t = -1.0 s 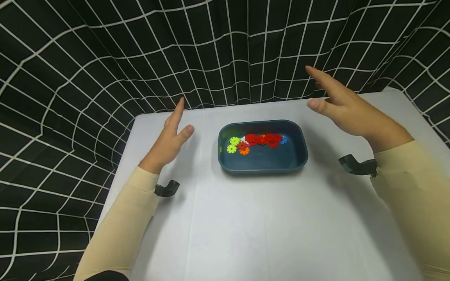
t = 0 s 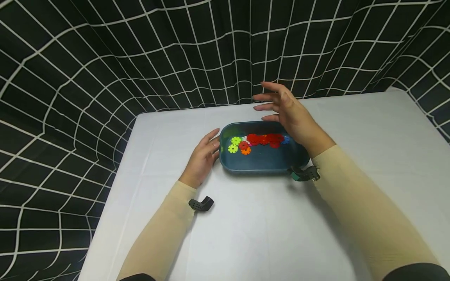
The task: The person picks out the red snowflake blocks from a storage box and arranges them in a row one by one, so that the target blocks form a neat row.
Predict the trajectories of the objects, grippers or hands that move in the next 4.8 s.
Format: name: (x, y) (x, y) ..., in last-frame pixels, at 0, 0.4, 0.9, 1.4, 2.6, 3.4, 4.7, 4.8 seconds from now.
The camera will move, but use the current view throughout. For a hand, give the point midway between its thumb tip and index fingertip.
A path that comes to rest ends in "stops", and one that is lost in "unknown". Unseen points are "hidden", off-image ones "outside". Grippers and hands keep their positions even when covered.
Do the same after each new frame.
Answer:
red snowflake block: (244, 146) (244, 146) (244, 146) (244, 146) (243, 143) (245, 130) (302, 118) (306, 118)
right hand: (272, 88) (258, 96) (245, 120) (241, 136) (244, 144) (248, 129) (307, 113) (311, 114)

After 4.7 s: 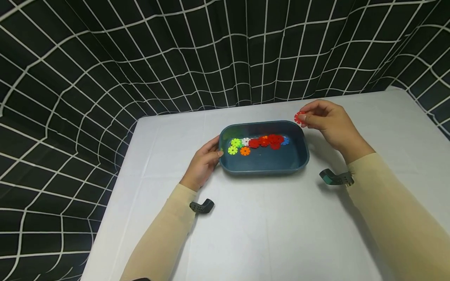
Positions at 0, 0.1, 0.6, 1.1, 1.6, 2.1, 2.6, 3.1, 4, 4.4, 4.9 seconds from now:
red snowflake block: (300, 118) (304, 119) (319, 127) (318, 137) (314, 141) stops
right hand: (305, 113) (309, 114) (324, 123) (323, 132) (319, 138) (321, 137) (331, 123) (335, 117) (316, 117) (292, 121) (272, 109)

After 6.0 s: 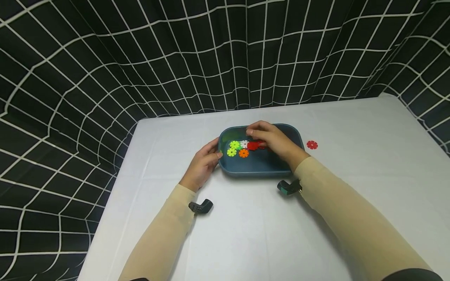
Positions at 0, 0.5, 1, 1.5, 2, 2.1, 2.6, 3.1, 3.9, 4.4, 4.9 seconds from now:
red snowflake block: (253, 146) (253, 146) (251, 146) (252, 146) (251, 145) (249, 145) (250, 143) (250, 135) (276, 132) (296, 130) (315, 131)
right hand: (252, 130) (255, 144) (253, 144) (255, 146) (253, 146) (253, 144) (252, 138) (254, 133) (279, 129) (300, 126) (321, 128)

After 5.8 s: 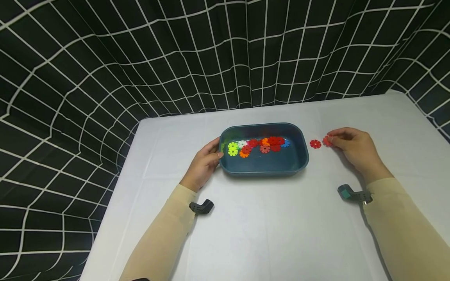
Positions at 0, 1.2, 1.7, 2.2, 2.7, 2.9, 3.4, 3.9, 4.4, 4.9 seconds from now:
right hand: (334, 136) (333, 135) (334, 133) (338, 125) (336, 116) (333, 115) (321, 118) (290, 128) (263, 126) (247, 123)

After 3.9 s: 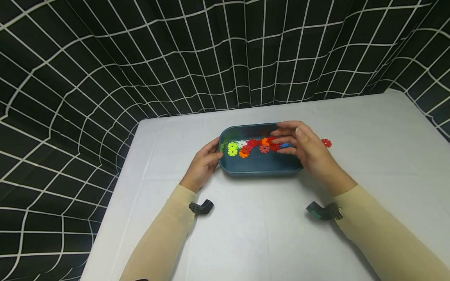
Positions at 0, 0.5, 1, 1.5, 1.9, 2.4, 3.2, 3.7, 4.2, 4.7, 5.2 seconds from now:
red snowflake block: (246, 149) (246, 149) (246, 149) (246, 149) (245, 149) (244, 148) (241, 148) (243, 142) (247, 138) (257, 138) (272, 135)
right hand: (289, 127) (262, 126) (247, 123) (247, 140) (249, 148) (249, 150) (246, 146) (246, 140) (251, 136) (262, 134) (277, 132)

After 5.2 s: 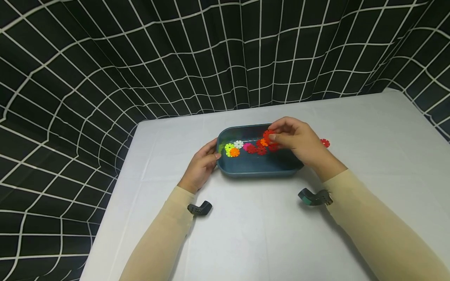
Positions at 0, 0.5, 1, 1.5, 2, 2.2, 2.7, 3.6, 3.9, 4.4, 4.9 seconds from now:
red snowflake block: (269, 136) (290, 135) (313, 130) (333, 132) (336, 139) stops
right hand: (274, 132) (294, 131) (320, 127) (338, 127) (343, 134) (342, 135) (342, 137) (344, 134) (343, 134) (345, 129) (347, 118)

